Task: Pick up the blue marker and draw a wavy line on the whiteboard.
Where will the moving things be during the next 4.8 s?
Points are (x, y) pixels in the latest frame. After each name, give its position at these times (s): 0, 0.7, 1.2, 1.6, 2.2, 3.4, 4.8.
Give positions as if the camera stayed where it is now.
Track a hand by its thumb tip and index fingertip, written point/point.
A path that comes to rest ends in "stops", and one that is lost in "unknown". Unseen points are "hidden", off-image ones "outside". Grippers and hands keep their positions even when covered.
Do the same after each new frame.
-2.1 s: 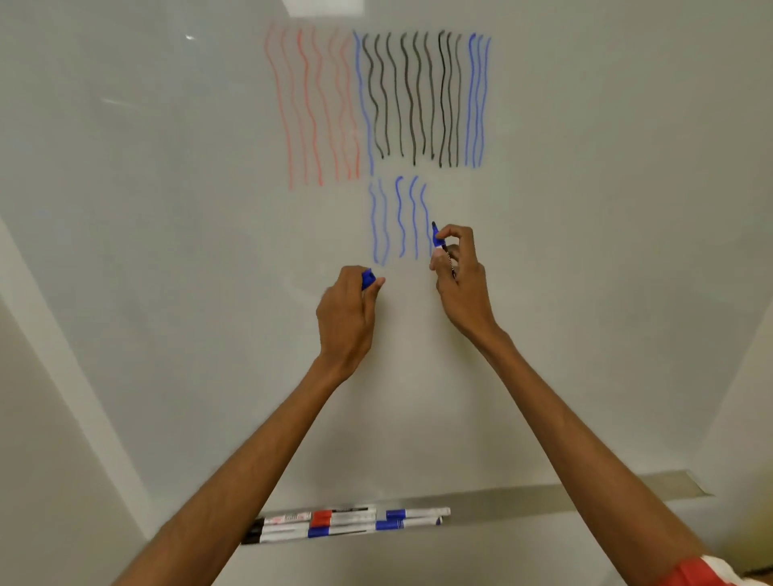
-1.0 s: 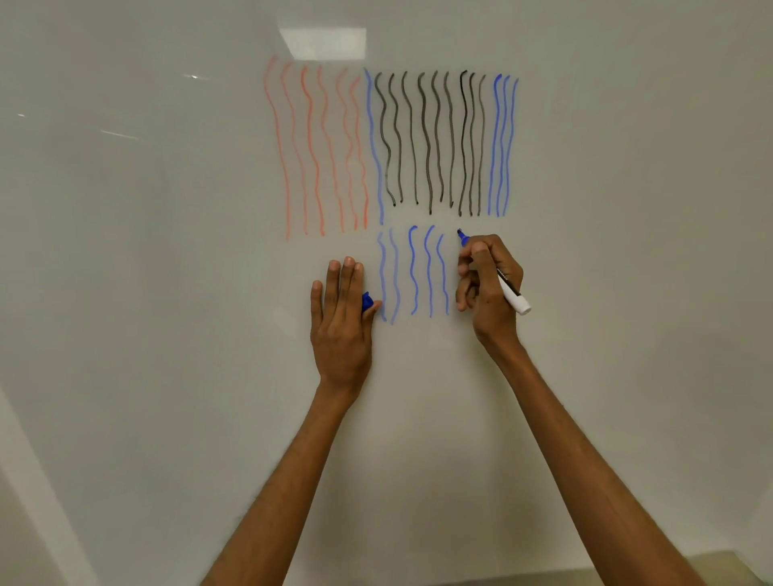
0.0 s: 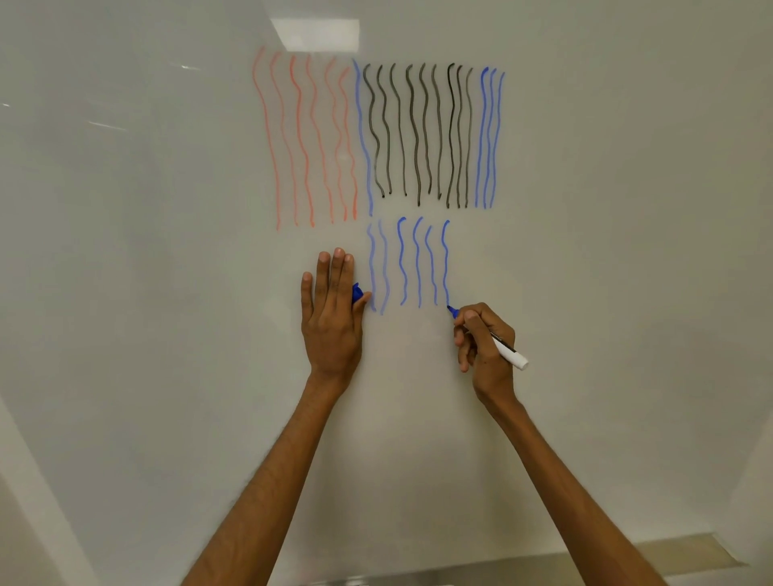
blue marker with black label: (489, 340) (500, 257) (501, 291) (502, 313) (513, 267) (515, 341) (457, 481)
blue marker cap: (358, 292) (357, 293) (357, 293) (357, 295) (356, 294) (354, 313) (414, 495)
left hand: (357, 287)/(337, 255) (356, 287)/(337, 256) (356, 287)/(337, 256) (356, 287)/(337, 257) (357, 287)/(338, 257) (353, 320)/(348, 289) (417, 493)/(422, 494)
right hand: (470, 312)/(456, 327) (477, 234)/(482, 237) (476, 270)/(483, 275) (478, 297)/(481, 301) (489, 247)/(498, 249) (489, 326)/(494, 324) (447, 482)/(439, 491)

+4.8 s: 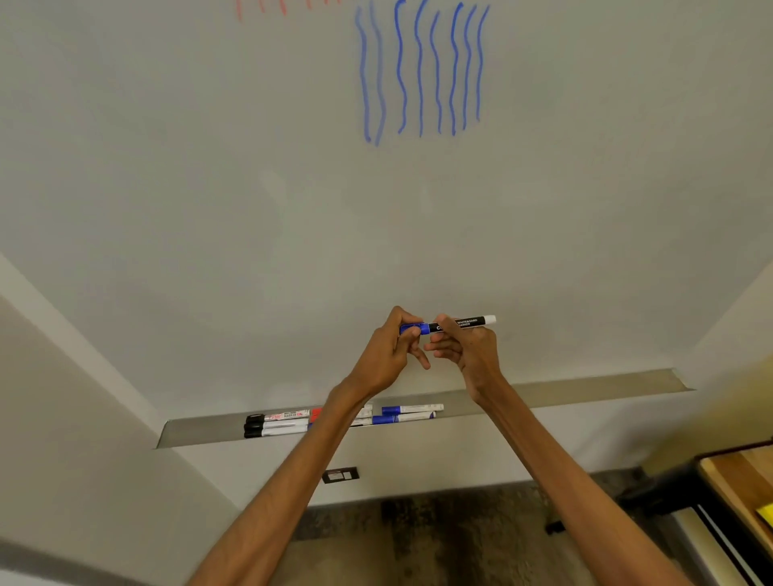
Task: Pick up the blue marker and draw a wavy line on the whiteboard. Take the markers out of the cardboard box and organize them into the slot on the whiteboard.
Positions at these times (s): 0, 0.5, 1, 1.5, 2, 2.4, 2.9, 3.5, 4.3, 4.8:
blue marker with black label: (452, 324) (426, 360) (424, 401) (412, 411) (406, 410) (403, 408) (388, 406) (388, 406) hidden hidden
blue marker cap: (411, 329) (396, 364) (404, 394) (397, 403) (391, 403) (386, 404) (380, 404) (380, 404) hidden hidden
left hand: (414, 327)/(418, 329) (401, 365)/(402, 364) (405, 404)/(403, 393) (391, 422)/(393, 403) (386, 423)/(385, 394) (383, 425)/(381, 392) (426, 398)/(420, 376) (591, 380)/(584, 371) outside outside
right hand: (442, 319)/(434, 327) (432, 351)/(428, 356) (431, 395)/(431, 394) (425, 401)/(422, 400) (425, 403)/(422, 396) (429, 411)/(423, 395) (466, 382)/(465, 374) (662, 379)/(653, 377) outside outside

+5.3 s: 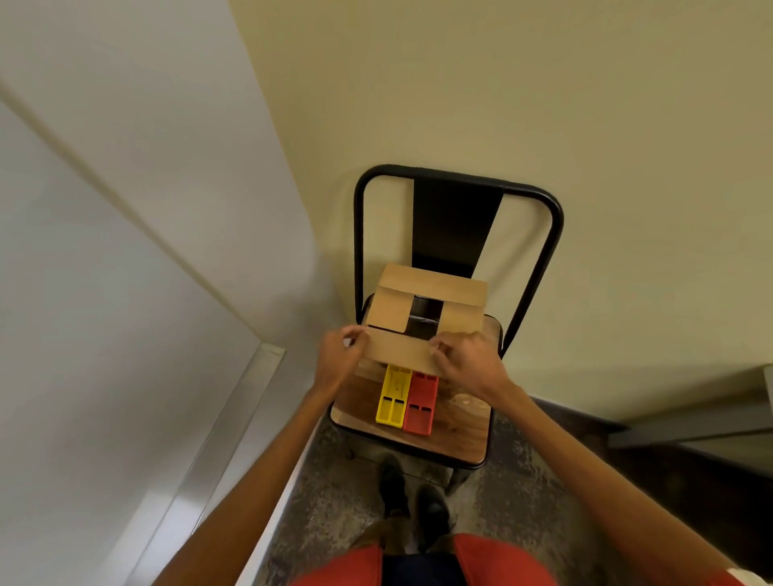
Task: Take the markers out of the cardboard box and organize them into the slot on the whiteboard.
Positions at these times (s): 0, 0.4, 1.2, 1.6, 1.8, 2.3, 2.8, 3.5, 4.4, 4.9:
cardboard box: (425, 317) (425, 316) (431, 302) (428, 307) (421, 301) (427, 313) stops
red-capped marker: hidden hidden (425, 288) (425, 288) (425, 288) hidden hidden hidden hidden (416, 310)
blue-capped white marker: (423, 319) (423, 319) (423, 319) (423, 319) (423, 319) (423, 319) (423, 319) (423, 319) (423, 325) (426, 339)
left hand: (367, 333)/(371, 333) (385, 332)/(382, 325) (419, 324)/(388, 283) (397, 300)/(384, 281) (365, 285)/(369, 299) (353, 297)/(332, 293) (412, 297)/(419, 288) (407, 315)/(410, 310) (411, 333)/(415, 321) (417, 344)/(421, 327)
right hand: (433, 347)/(430, 349) (437, 345)/(437, 348) (453, 292)/(483, 261) (433, 315)/(475, 277) (457, 302)/(481, 282) (513, 320)/(522, 316) (472, 304)/(463, 295) (437, 321)/(438, 316) (429, 298)/(428, 302) (435, 309)/(433, 308)

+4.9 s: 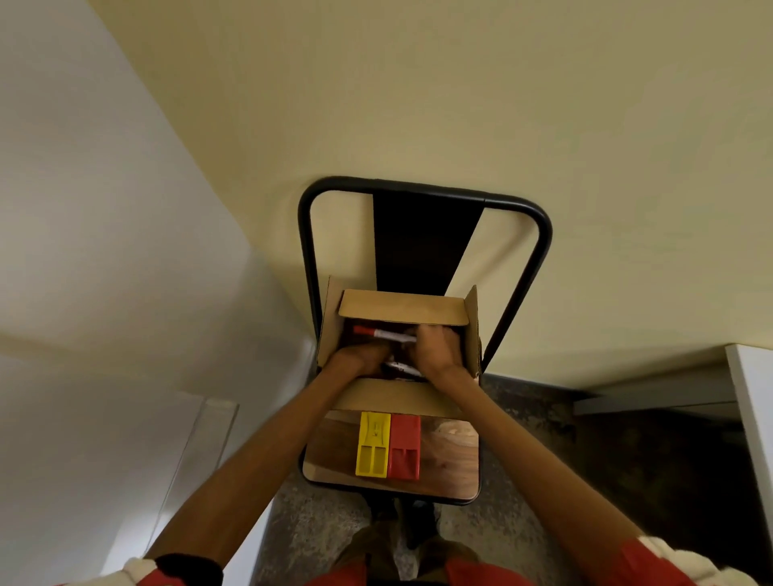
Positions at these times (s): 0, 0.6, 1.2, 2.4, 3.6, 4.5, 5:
red-capped marker: (386, 335) (391, 330) (288, 403) outside outside outside outside
blue-capped white marker: (402, 367) (393, 349) (269, 479) outside outside outside outside
white marker with pink label: hidden hidden (274, 390) outside outside outside outside
left hand: (392, 375)/(394, 351) (396, 357)/(402, 345) (274, 423)/(269, 438) outside outside outside outside
right hand: (409, 336)/(406, 333) (411, 345)/(410, 331) (338, 407)/(316, 389) outside outside outside outside

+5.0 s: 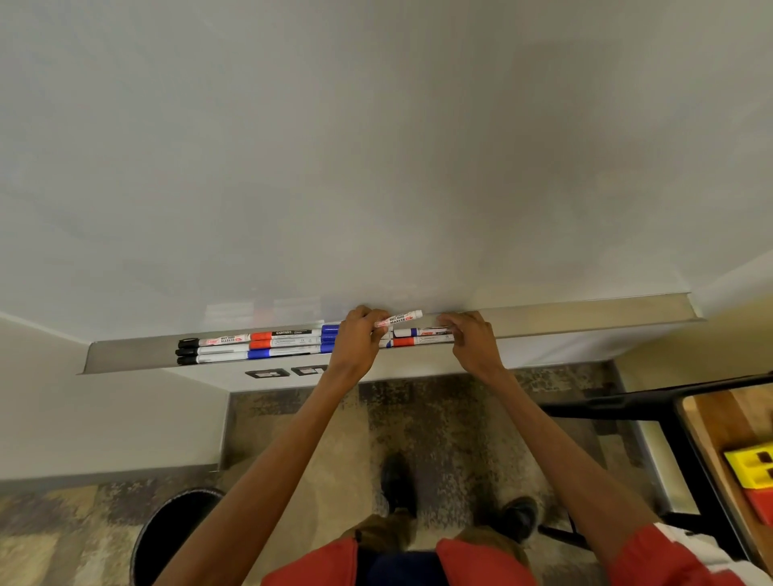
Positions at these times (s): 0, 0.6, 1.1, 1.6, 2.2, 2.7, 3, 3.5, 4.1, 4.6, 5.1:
white marker with pink label: (395, 319) (435, 321) (436, 321) (442, 324) (425, 324) stops
yellow eraser: (751, 465) (751, 465) (751, 465) (751, 465) (751, 465) (764, 458) outside (772, 452) (721, 393) (576, 328) (506, 318)
left hand: (382, 327)/(387, 314) (428, 323)/(429, 321) (415, 345)/(422, 323) (421, 341)/(427, 323) (587, 354)/(580, 353) (767, 464)/(747, 440) outside/(750, 449) outside/(749, 449) (727, 416)/(711, 389) (570, 344)/(563, 318) (488, 339)/(493, 328)
right hand: (455, 336)/(441, 321) (459, 321)/(448, 312) (455, 323)/(451, 315) (460, 323)/(456, 316) (626, 357)/(618, 349) outside outside outside (731, 422)/(738, 380) (582, 344)/(583, 312) (518, 334)/(516, 305)

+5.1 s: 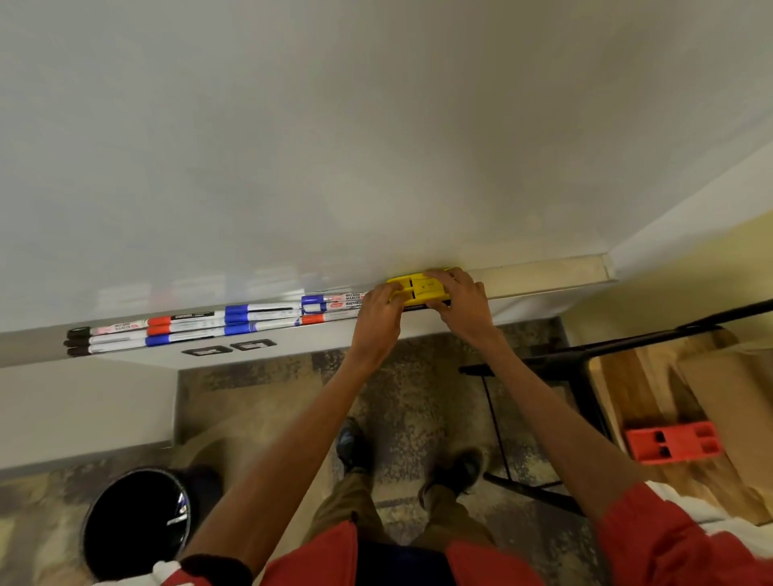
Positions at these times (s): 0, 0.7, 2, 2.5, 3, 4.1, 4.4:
red eraser: (673, 442) (673, 442) (659, 446) (667, 438) (577, 383) (218, 365) (178, 352)
left hand: (399, 311)/(404, 300) (390, 317)/(393, 304) (652, 431)/(627, 398) (645, 453)/(654, 423) (565, 396)/(568, 369) (220, 385)/(199, 342) (179, 372)/(158, 335)
right hand: (430, 304)/(429, 274) (420, 311)/(418, 280) (665, 432)/(666, 389) (676, 449)/(676, 418) (583, 400)/(584, 370) (218, 391)/(223, 344) (181, 374)/(180, 330)

